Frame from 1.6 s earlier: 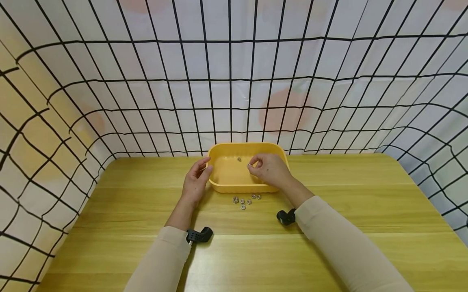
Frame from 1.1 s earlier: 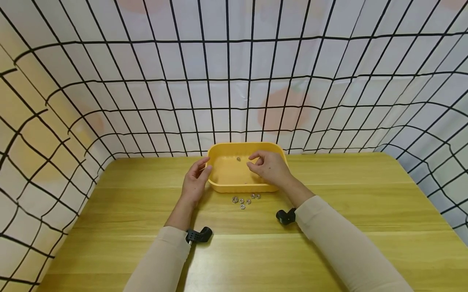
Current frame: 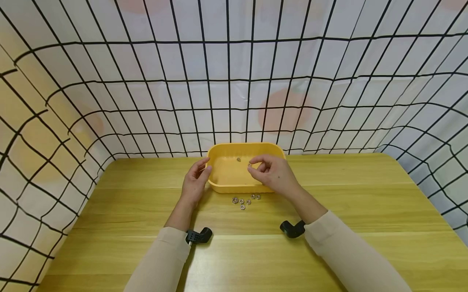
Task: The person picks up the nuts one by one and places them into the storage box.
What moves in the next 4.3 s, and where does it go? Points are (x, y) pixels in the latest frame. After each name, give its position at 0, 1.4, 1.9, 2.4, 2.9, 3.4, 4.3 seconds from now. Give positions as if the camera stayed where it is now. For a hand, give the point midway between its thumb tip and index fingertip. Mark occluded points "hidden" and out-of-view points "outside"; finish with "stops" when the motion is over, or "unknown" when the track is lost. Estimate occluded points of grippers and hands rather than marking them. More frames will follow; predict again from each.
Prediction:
small silver metal nut: (258, 196) (258, 196) (258, 196) (256, 200) (254, 202) (252, 203) (250, 202)
right hand: (251, 168) (263, 198) (263, 201) (259, 203) (257, 205) stops

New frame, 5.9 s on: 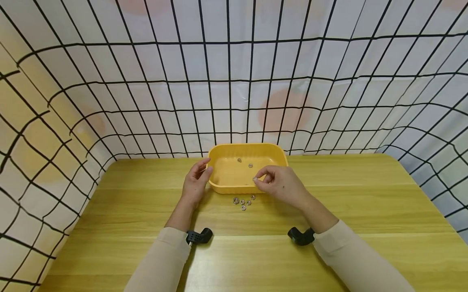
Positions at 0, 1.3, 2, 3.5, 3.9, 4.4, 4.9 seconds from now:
small silver metal nut: (255, 179) (254, 166) (251, 160) (244, 165) stops
right hand: (258, 182) (257, 168) (254, 162) (253, 161) (253, 159) (252, 161) (252, 175)

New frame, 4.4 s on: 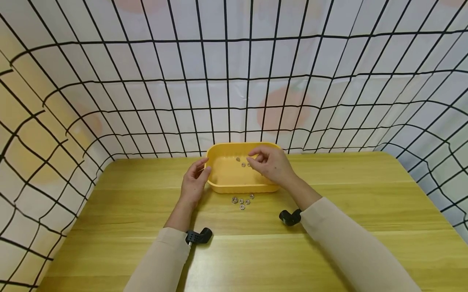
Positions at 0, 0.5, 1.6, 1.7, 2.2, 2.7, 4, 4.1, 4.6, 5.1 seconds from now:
small silver metal nut: (252, 196) (252, 196) (252, 196) (252, 196) (252, 196) (249, 199) (245, 202) stops
right hand: (250, 160) (251, 174) (261, 199) (261, 200) (257, 201) (253, 202) (247, 205) stops

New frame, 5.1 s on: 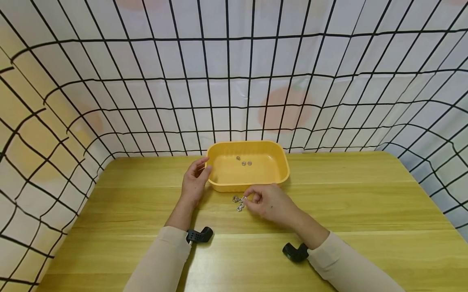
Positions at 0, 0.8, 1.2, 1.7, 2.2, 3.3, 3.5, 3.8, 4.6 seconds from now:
small silver metal nut: (244, 199) (246, 195) (249, 192) (253, 186) (257, 179) (253, 164) (251, 161) stops
right hand: (247, 202) (248, 199) (251, 196) (255, 190) (258, 182) (255, 166) (253, 164) stops

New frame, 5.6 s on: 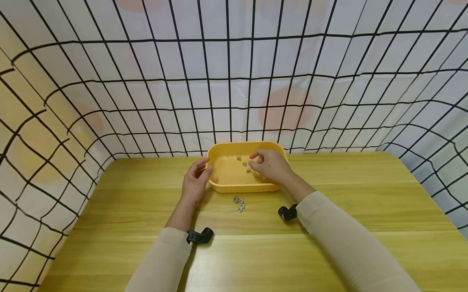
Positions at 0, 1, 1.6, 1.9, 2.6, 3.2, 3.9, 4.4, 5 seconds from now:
right hand: (253, 162) (248, 167) (248, 182) (250, 188) (249, 202) (246, 213) (240, 212) stops

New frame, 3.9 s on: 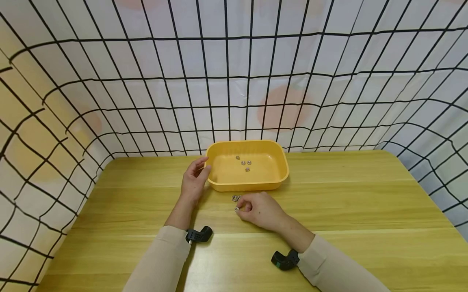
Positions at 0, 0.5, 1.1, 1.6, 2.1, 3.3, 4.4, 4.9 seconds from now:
small silver metal nut: (237, 209) (237, 210) (237, 209) (240, 204) (245, 194) (259, 163) (254, 155) (254, 157)
right hand: (239, 211) (240, 212) (240, 211) (243, 207) (249, 198) (261, 166) (257, 157) (257, 159)

